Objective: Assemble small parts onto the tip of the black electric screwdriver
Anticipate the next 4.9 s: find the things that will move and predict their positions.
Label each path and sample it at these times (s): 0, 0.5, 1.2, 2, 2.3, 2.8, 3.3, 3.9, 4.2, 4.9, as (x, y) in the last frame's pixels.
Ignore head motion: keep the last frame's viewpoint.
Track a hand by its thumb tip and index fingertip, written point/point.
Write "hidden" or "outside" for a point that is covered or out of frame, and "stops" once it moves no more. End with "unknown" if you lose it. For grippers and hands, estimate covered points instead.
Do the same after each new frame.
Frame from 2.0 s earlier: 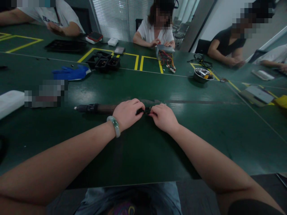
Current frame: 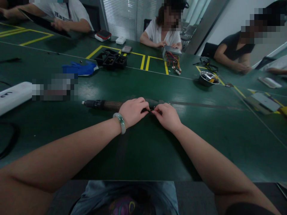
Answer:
black corded electric screwdriver: (116, 106) (116, 106) (116, 106) (116, 106) (116, 106) (116, 106) (117, 106) (209, 110) (223, 116) (223, 117)
left hand: (148, 112)/(147, 110) (148, 111)/(147, 110) (148, 111)/(148, 110) (149, 112)/(148, 110) (149, 112)/(148, 112) (149, 112)/(148, 111) (155, 138)/(155, 137) (152, 143)/(152, 141) stops
right hand: (153, 112)/(156, 114) (153, 113)/(155, 115) (153, 113)/(155, 113) (153, 112)/(155, 113) (153, 112)/(155, 113) (153, 111)/(154, 112) (154, 110)/(154, 111) (236, 131)/(238, 131) (249, 142)/(251, 142) (247, 133)/(270, 135)

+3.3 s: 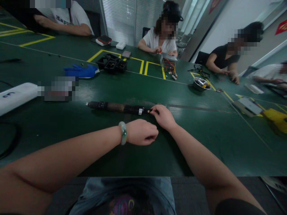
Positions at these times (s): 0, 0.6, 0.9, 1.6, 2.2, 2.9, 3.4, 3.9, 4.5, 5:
black corded electric screwdriver: (117, 107) (202, 113) (215, 119) (214, 119) (210, 114) (126, 109) (118, 112) stops
left hand: (154, 137)/(154, 136) (152, 142)/(151, 140) (151, 142)/(151, 140) (152, 142)/(151, 140) (153, 142)/(153, 140) (154, 120)/(157, 113) (145, 109)/(150, 106) (148, 117)/(148, 110) (149, 120)/(151, 115) (150, 120)/(150, 117)
right hand: (152, 112)/(153, 113) (225, 131)/(227, 132) (237, 141)/(239, 141) (234, 133)/(253, 135) (223, 113)/(221, 116) unknown

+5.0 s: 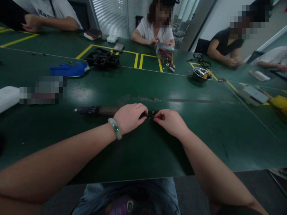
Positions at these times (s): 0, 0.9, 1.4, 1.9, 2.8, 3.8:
right hand: (154, 120)/(155, 120) (154, 117)/(153, 116) (155, 117)/(155, 117) (153, 118)/(153, 118) (152, 116)/(153, 116) (153, 114)/(153, 115)

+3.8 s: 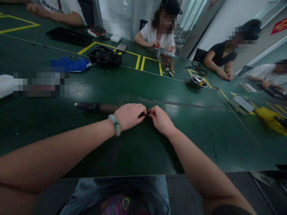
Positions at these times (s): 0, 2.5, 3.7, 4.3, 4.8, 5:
black corded electric screwdriver: (110, 109) (218, 114) (113, 107) (116, 110) (114, 107) (114, 108)
left hand: (145, 116)/(146, 114) (148, 143)/(148, 141) (145, 116)/(147, 105) (147, 123)/(145, 117) (147, 117)/(147, 113) (146, 117)/(147, 114)
right hand: (151, 114)/(151, 115) (224, 120)/(230, 122) (174, 140)/(178, 133) (185, 100)/(184, 108) (165, 117)/(166, 117) (167, 124)/(168, 121)

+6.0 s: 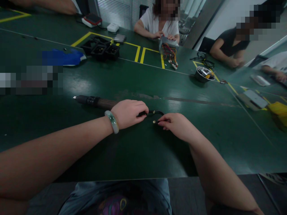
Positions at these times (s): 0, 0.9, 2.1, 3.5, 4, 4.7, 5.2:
black corded electric screwdriver: (110, 105) (110, 105) (109, 106) hidden (228, 109) (165, 95) (106, 110)
left hand: (145, 115)/(147, 113) (147, 115)/(147, 113) (147, 116)/(149, 110) (144, 145)/(143, 142) (145, 145)/(143, 142) (150, 137)/(149, 134) (141, 109)/(149, 96)
right hand: (159, 123)/(157, 124) (154, 117)/(152, 117) (152, 115)/(152, 116) unknown

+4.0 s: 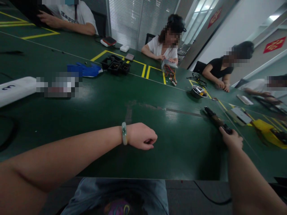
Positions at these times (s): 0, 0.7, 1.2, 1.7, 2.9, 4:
black corded electric screwdriver: (219, 122) (167, 107) (123, 116) (121, 117) (120, 118) (125, 116)
left hand: (152, 148)/(150, 145) (157, 141)/(156, 139) (150, 117)/(157, 107) (152, 120)/(155, 114) (148, 120)/(151, 112) (154, 124)/(154, 121)
right hand: (221, 129)/(233, 131) (175, 115)/(178, 107) (151, 123)/(157, 108) (169, 124)/(169, 123) (163, 132)/(163, 131) (160, 128)/(160, 128)

